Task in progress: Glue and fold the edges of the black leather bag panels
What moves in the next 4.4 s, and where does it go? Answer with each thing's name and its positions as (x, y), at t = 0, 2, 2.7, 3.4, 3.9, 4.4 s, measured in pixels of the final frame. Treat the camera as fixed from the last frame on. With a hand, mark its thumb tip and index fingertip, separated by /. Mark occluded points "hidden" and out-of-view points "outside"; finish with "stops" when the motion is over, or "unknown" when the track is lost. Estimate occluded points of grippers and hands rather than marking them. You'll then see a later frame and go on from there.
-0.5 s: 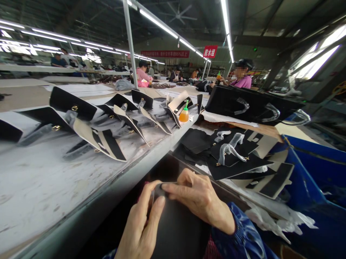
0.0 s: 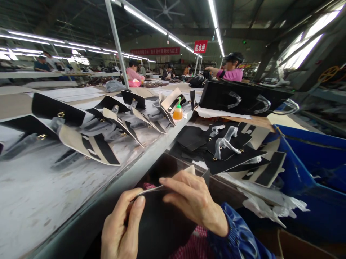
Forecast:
black leather bag panel with lining and wrapped handle: (162, 223) (165, 207) (163, 203) (169, 206) (173, 192) (181, 196)
left hand: (141, 198)/(143, 195) (147, 196)/(148, 181) unknown
right hand: (163, 198)/(159, 181) (151, 192)/(150, 192) (191, 161)/(195, 164) (192, 155)/(199, 159) (192, 158)/(200, 161) (187, 163)/(195, 169)

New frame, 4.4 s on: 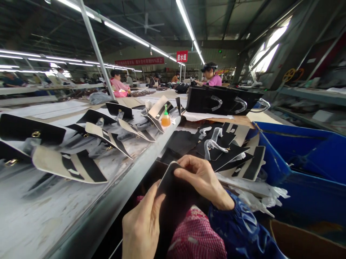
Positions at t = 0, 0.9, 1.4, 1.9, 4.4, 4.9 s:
black leather bag panel with lining and wrapped handle: (169, 205) (162, 221) (162, 223) (154, 227) (332, 123) hidden
right hand: (171, 171)/(181, 175) (159, 190)/(171, 196) (155, 190)/(165, 199) (177, 178)/(164, 187) (301, 123)/(300, 122) (174, 147)/(174, 144)

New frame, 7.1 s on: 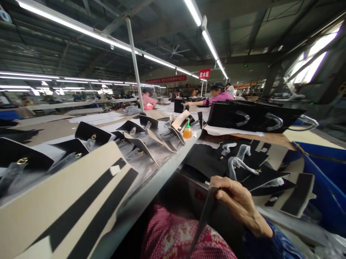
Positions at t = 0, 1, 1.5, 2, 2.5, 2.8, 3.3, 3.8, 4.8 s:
beige-backed black bag panel with wrapped handle: hidden (159, 224) (154, 225) (162, 210) (168, 198) (172, 198) (175, 199) (165, 208) (168, 201)
plain black lining sheet: (204, 216) (183, 236) (182, 236) (187, 243) (177, 243) (184, 248) (188, 250) (186, 254) (190, 242)
right hand: (217, 193)/(211, 195) (183, 200)/(169, 203) (180, 200)/(166, 201) (179, 207)/(167, 205) (175, 216)/(169, 199) (173, 212)/(169, 203) (176, 211)/(176, 215) (174, 214)/(172, 220) (175, 203)/(174, 206)

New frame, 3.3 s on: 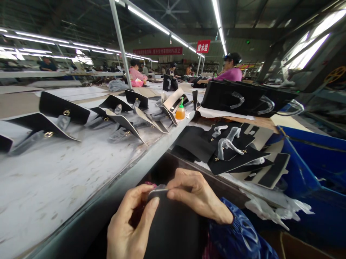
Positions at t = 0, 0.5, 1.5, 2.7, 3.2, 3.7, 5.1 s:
beige-backed black bag panel with wrapped handle: (161, 189) (157, 196) (159, 187) (154, 195) (145, 188) (147, 191) (178, 171)
plain black lining sheet: (176, 229) (173, 232) (178, 220) (176, 227) (153, 221) (153, 220) (165, 215)
left hand: (156, 194)/(151, 190) (158, 196)/(154, 200) (166, 198)/(171, 203) (158, 194)/(161, 181) (125, 195)/(136, 188) (125, 198)/(138, 192) (145, 199)/(148, 184)
right hand: (165, 194)/(165, 196) (162, 196)/(160, 201) (163, 185)/(163, 187) (155, 193)/(154, 198) (162, 183)/(167, 179) (161, 181)/(160, 178) (156, 196)/(155, 186)

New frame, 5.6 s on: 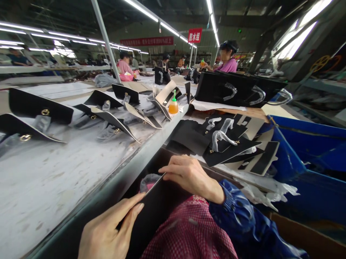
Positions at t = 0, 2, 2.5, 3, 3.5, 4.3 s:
beige-backed black bag panel with wrapped handle: (152, 186) (157, 174) (158, 175) (156, 180) (169, 173) (158, 209)
plain black lining sheet: (154, 212) (169, 193) (171, 199) (168, 204) (175, 199) hidden
left hand: (146, 205)/(147, 196) (153, 196)/(153, 179) (152, 188)/(152, 181) (151, 186)/(152, 182) (164, 174)/(168, 173) (99, 187)/(139, 168)
right hand: (162, 176)/(159, 173) (176, 157)/(182, 163) (170, 168)/(178, 177) (169, 172)/(177, 182) (167, 172)/(173, 183) (165, 192)/(169, 187)

